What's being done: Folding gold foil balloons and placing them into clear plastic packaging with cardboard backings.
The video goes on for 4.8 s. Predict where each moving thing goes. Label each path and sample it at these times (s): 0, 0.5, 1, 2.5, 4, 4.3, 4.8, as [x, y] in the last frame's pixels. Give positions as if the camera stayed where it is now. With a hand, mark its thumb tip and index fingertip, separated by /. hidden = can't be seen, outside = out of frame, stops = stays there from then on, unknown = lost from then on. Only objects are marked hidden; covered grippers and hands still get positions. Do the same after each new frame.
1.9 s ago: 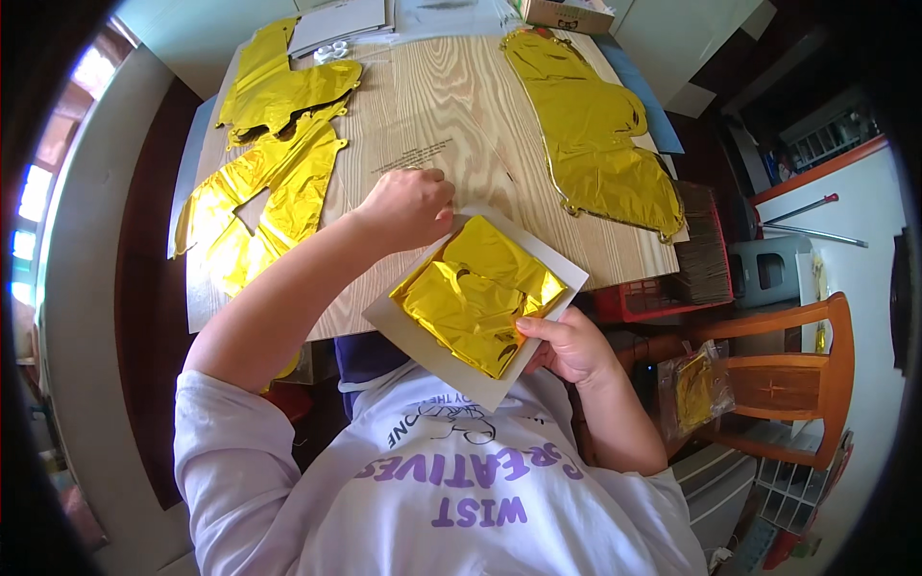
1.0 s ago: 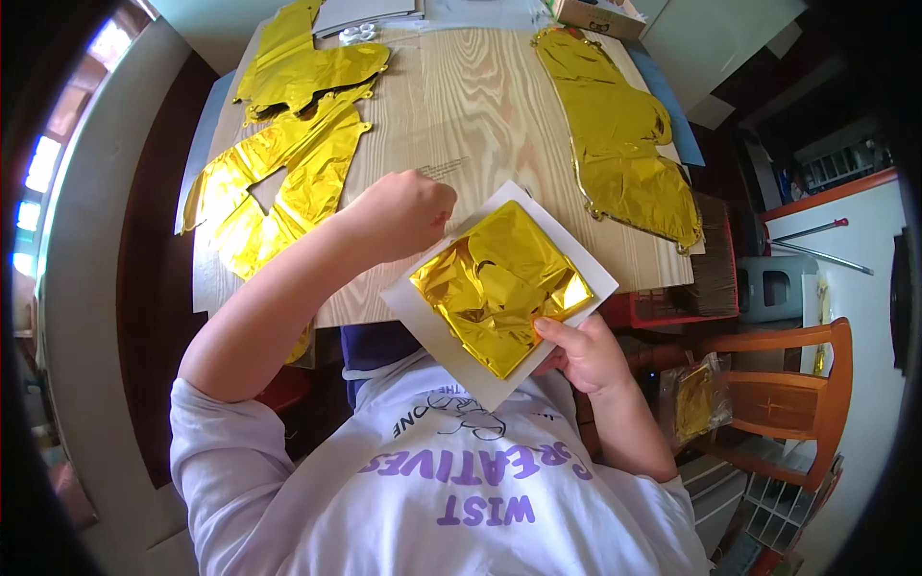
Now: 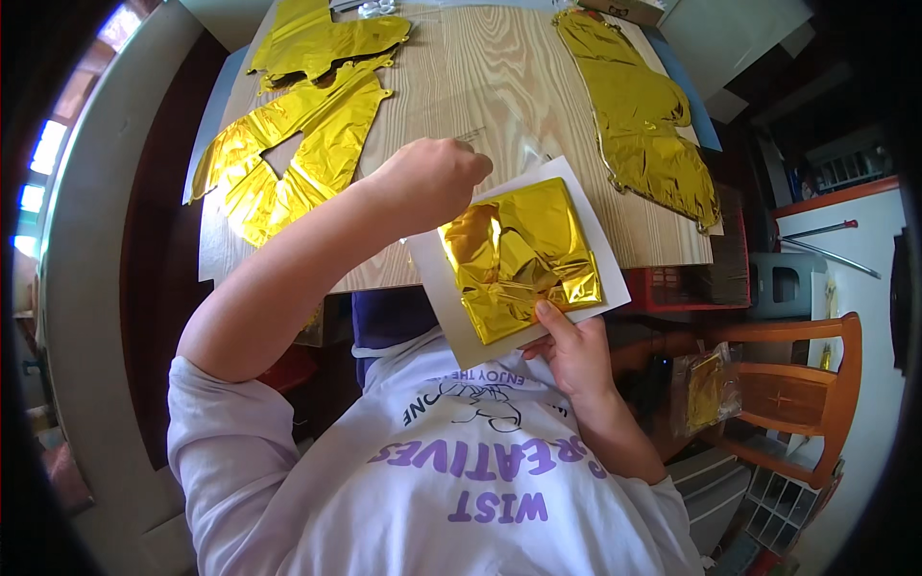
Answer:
folded gold foil balloon with cardboard backing: [519, 259] [501, 274] [504, 267] [476, 321] [505, 230] [503, 205] [488, 189]
clear plastic bag with printed warning: [461, 147] [447, 151] [447, 157] [480, 323] [505, 232] [502, 208] [490, 200]
left hand: [459, 185]/[464, 181] [478, 188]/[472, 174] [503, 201]/[498, 189] [395, 396]/[417, 374] [444, 318]/[414, 233] [477, 301]/[487, 237] [507, 274]/[512, 234]
right hand: [541, 301]/[535, 283] [516, 315]/[509, 301] [519, 299]/[506, 290] [565, 332]/[541, 318] [567, 307]/[568, 293] [581, 291]/[598, 301] [446, 37]/[453, 36]

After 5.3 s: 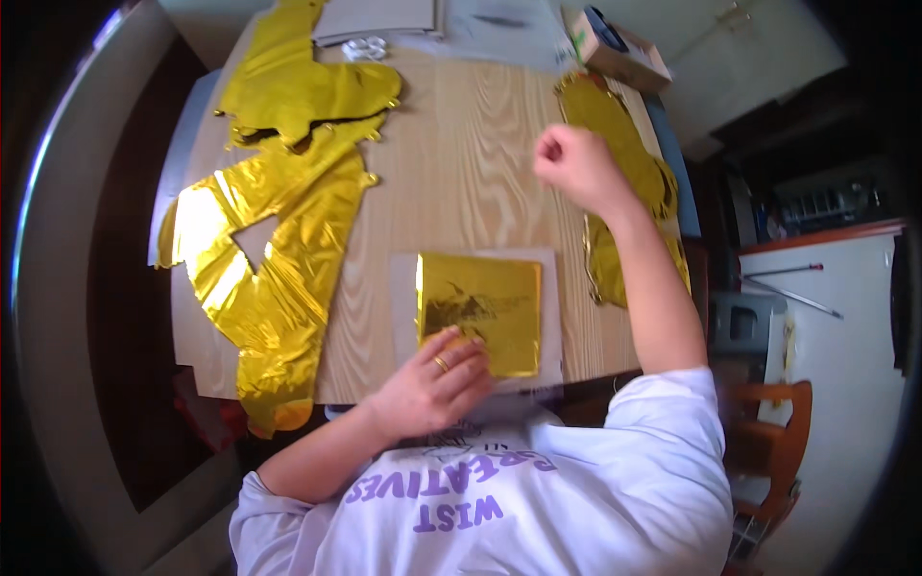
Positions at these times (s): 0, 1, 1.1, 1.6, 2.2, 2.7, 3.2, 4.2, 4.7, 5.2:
folded gold foil balloon with cardboard backing: [478, 315] [499, 347] [494, 332] [500, 334] [499, 328] [500, 329] [494, 342] stops
thin clear plastic straw: hidden [544, 342] [537, 328] stops
left hand: [473, 391]/[481, 379] [485, 387]/[494, 375] [479, 377]/[487, 364] [479, 372]/[499, 365] [479, 380]/[504, 371] [482, 377]/[506, 371] [495, 411]/[505, 390] [277, 370]/[266, 363] [405, 440]/[398, 415] [400, 395]/[397, 395]
right hand: [533, 164]/[534, 159] [550, 374]/[555, 358] [549, 357]/[554, 348] [553, 388]/[562, 374] [544, 403]/[550, 403] [554, 382]/[561, 379] [542, 408]/[553, 405] [530, 381]/[539, 371] [540, 385]/[536, 356] [549, 367]/[561, 365]

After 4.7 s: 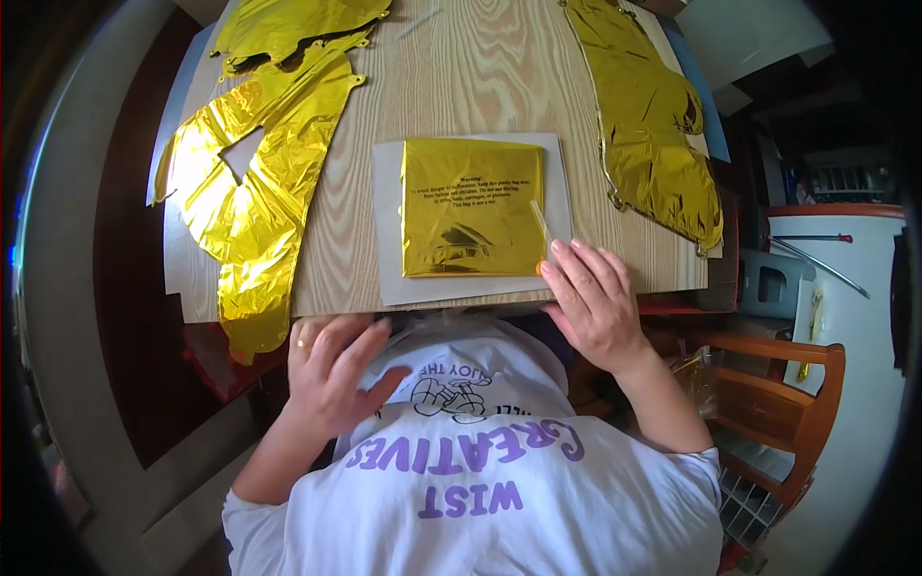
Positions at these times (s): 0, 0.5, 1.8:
folded gold foil balloon with cardboard backing: [473, 210] [473, 210] [501, 292]
clear plastic bag with printed warning: [473, 210] [479, 231] [494, 291]
thin clear plastic straw: [542, 223] [542, 223] [562, 322]
left hand: [395, 363]/[382, 328] [391, 310]/[385, 308] [438, 372]/[458, 364]
right hand: [554, 305]/[548, 264] [565, 281]/[578, 279] [555, 331]/[588, 292]

